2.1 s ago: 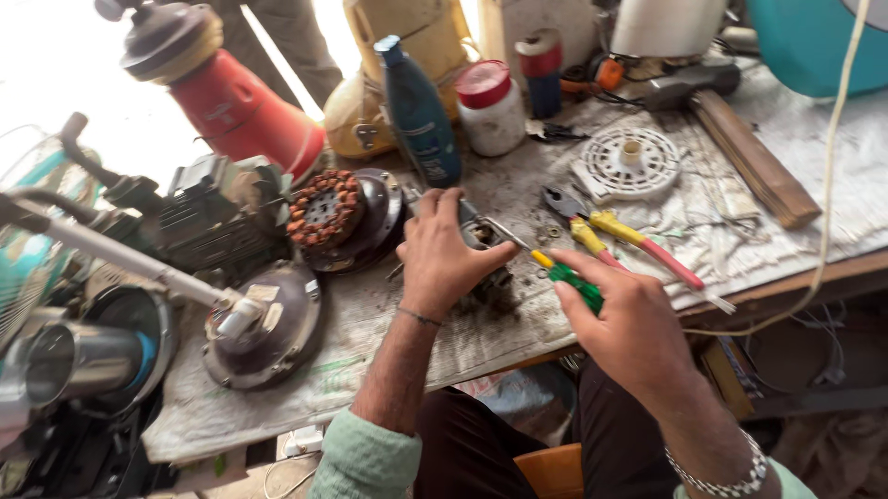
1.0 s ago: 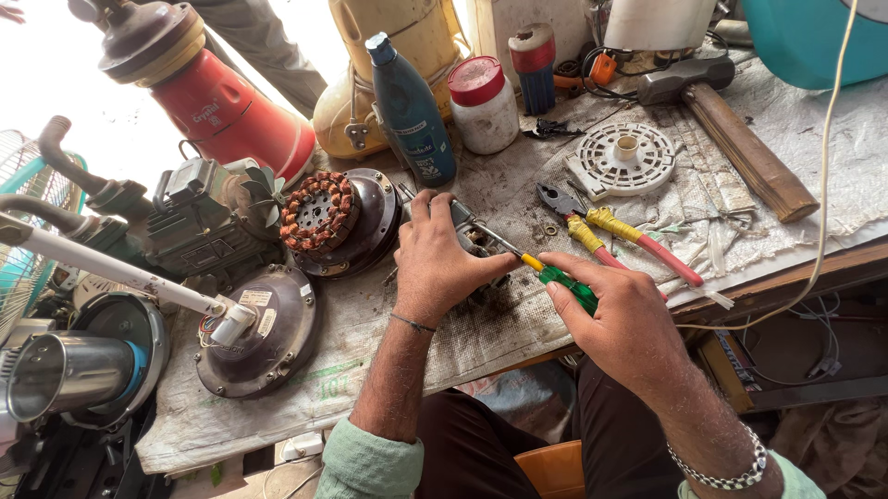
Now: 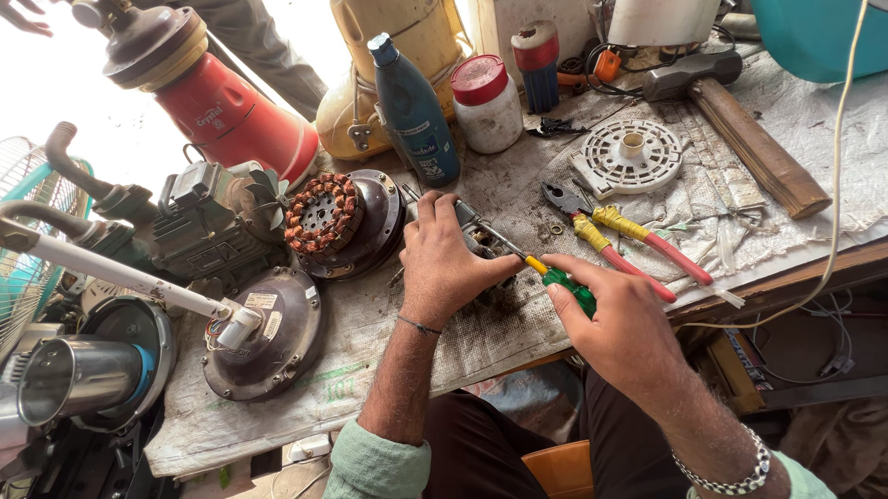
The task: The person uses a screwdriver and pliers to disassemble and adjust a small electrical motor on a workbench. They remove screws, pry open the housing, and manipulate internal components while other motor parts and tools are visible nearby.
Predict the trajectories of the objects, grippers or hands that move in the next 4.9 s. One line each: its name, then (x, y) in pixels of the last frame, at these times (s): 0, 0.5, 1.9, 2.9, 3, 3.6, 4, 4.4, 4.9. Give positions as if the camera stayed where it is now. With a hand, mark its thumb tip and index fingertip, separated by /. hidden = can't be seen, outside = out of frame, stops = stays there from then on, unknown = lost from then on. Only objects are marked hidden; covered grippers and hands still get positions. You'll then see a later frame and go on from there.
right hand: (547, 285)/(546, 255) (545, 291)/(551, 260) (539, 290)/(543, 255) (543, 283)/(547, 263) (546, 286)/(548, 263) (541, 292)/(536, 249) (556, 280)/(551, 264) (555, 291)/(546, 253) (556, 266)/(547, 259)

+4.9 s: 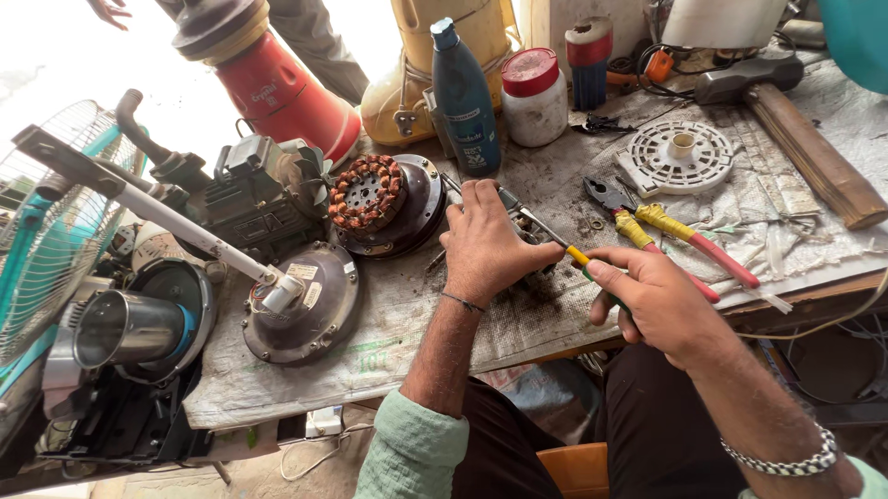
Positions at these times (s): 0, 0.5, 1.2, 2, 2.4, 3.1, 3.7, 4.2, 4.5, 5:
right hand: (592, 262)/(581, 256) (594, 260)/(580, 262) (592, 266)/(580, 266) (588, 262)/(578, 259) (592, 260)/(578, 260) (600, 267)/(586, 259) (583, 273)/(570, 245) (583, 269)/(576, 245) (596, 275)/(581, 258) (577, 279)/(572, 241)

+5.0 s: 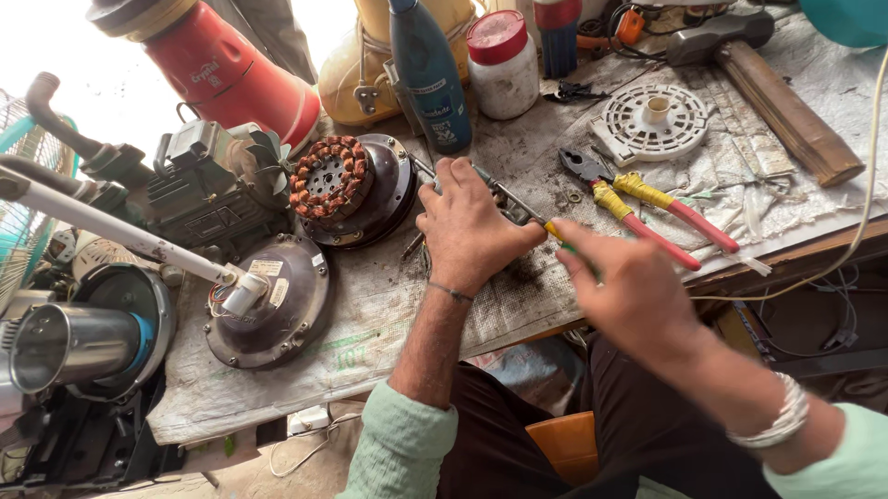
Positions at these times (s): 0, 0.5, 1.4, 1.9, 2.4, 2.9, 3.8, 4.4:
green-handled screwdriver: (552, 230) (551, 238) (542, 218) (598, 221) (602, 227) stops
small grey electric motor: (499, 215) (493, 215) (497, 223) (497, 227) (492, 231) stops
left hand: (537, 231)/(460, 167) (539, 229)/(461, 163) (544, 239)/(481, 166) (529, 252)/(483, 169) (529, 235)/(493, 175) (486, 206)/(489, 174) (493, 218)/(485, 177) (493, 219)/(482, 177)
right hand: (557, 255)/(551, 216) (566, 249)/(546, 237) (539, 223)/(532, 188) (607, 243)/(603, 214) (607, 258)/(615, 225) (606, 258)/(613, 223) (610, 257)/(612, 229) (608, 257)/(611, 232)

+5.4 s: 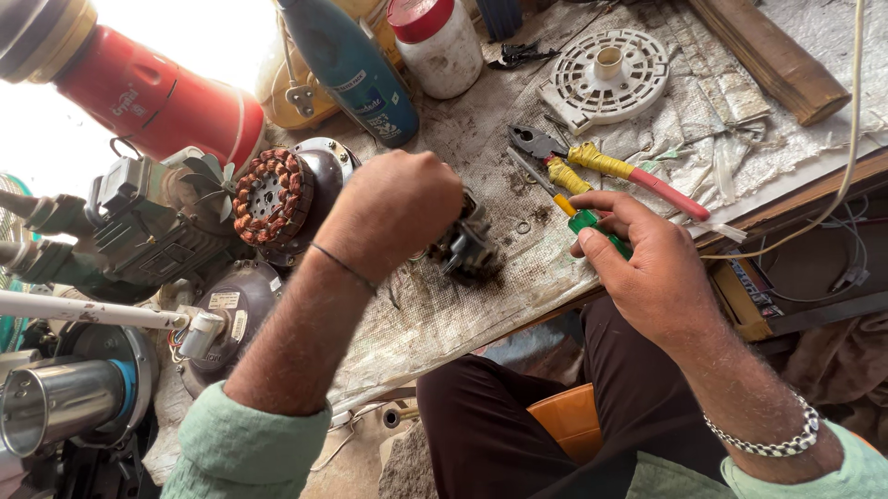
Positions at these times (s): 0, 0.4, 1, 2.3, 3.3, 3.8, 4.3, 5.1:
green-handled screwdriver: (568, 208) (538, 220) (534, 217) (522, 220) (524, 227) (530, 214) (530, 207) (521, 205)
small grey electric motor: (458, 233) (453, 208) (447, 210) (450, 219) (457, 224) (463, 219) stops
left hand: (432, 195)/(423, 208) (444, 152)/(451, 156) (444, 140)/(451, 156) (457, 154)/(458, 168) (464, 155)/(466, 171) (452, 141)/(458, 157) (459, 144)/(463, 150) (472, 137)/(472, 162)
right hand: (583, 233)/(576, 205) (566, 257)/(564, 206) (552, 249)/(546, 212) (543, 253)/(529, 220) (543, 255)/(535, 221) (536, 237)/(521, 203) (535, 232)/(521, 193) (534, 232)/(520, 193)

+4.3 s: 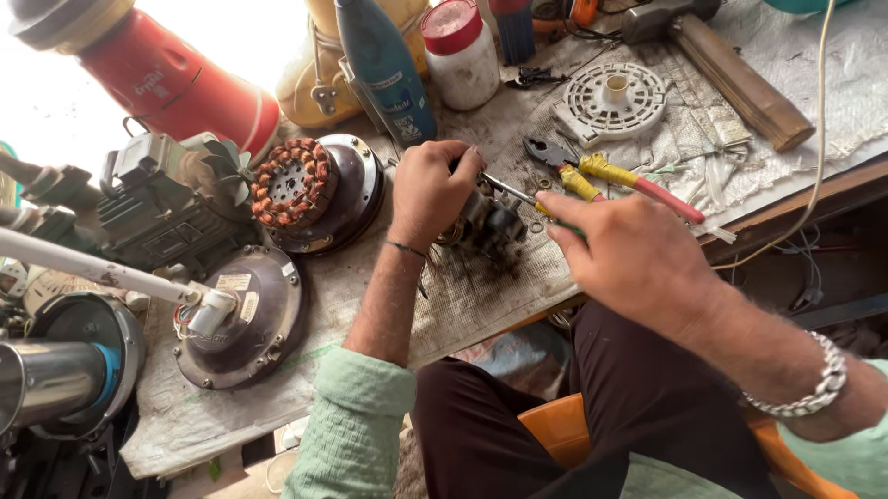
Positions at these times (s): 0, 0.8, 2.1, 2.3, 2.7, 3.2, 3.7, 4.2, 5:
green-handled screwdriver: (544, 208) (536, 206) (549, 213) (548, 213) (546, 216) (555, 224) (544, 215) (583, 203) (575, 260)
small grey electric motor: (477, 218) (477, 221) (476, 220) (476, 220) (474, 210) (475, 206) (482, 208) (468, 214) (457, 206)
left hand: (476, 150)/(477, 158) (489, 144)/(484, 169) (466, 150)/(464, 162) (466, 152)/(455, 128) (531, 228)/(437, 152) (526, 229)/(447, 165) (527, 227)/(452, 169) (502, 258)/(456, 157) (584, 269)/(602, 248)
right hand: (549, 230)/(536, 195) (547, 230)/(535, 195) (541, 230)/(530, 193) (559, 236)/(550, 204) (571, 243)/(556, 214) (560, 245)/(545, 214) (574, 262)/(558, 221) (592, 225)/(595, 198) (629, 221)/(645, 185)

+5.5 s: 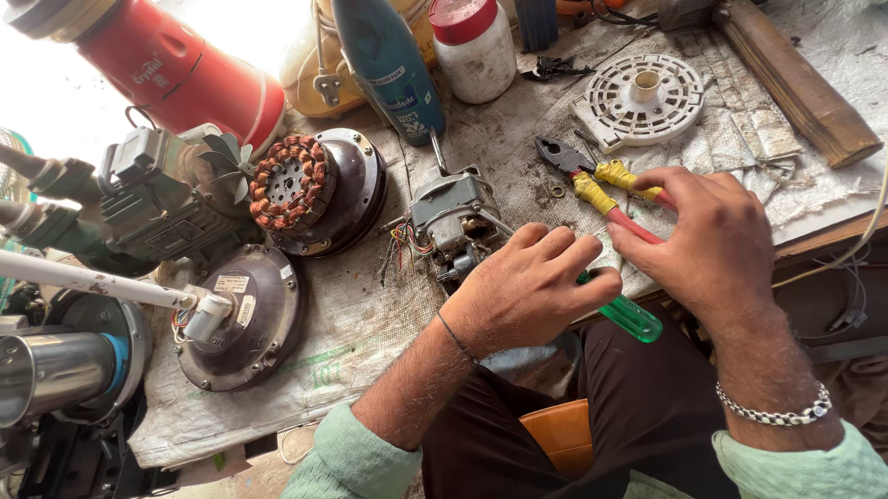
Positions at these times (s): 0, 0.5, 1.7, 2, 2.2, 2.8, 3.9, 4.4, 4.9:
green-handled screwdriver: (583, 279) (585, 272) (556, 243) (578, 265) (581, 265) (445, 180) (424, 176) (375, 206) (406, 210)
small grey electric motor: (454, 225) (454, 225) (454, 225) (454, 225) (454, 225) (463, 235) (493, 145) (479, 191) (501, 197)
pliers with red and yellow handles: (610, 189) (627, 170) (747, 155) (743, 167) (741, 170) (736, 172) (581, 139) (502, 224) (543, 212)
left hand: (592, 296)/(603, 286) (585, 295)/(605, 283) (550, 255)/(573, 251) (587, 281)/(606, 272) (594, 284)/(614, 268) (486, 233)/(443, 193) (446, 155)/(446, 133) (369, 183)/(369, 176) (418, 214)/(401, 178)
right hand: (614, 230)/(643, 185) (625, 215)/(667, 188) (707, 233)/(755, 162) (669, 225)/(726, 147) (674, 227)/(726, 148) (675, 228)/(715, 147) (519, 196)/(566, 133) (484, 232)/(533, 183) (534, 235)/(568, 173)

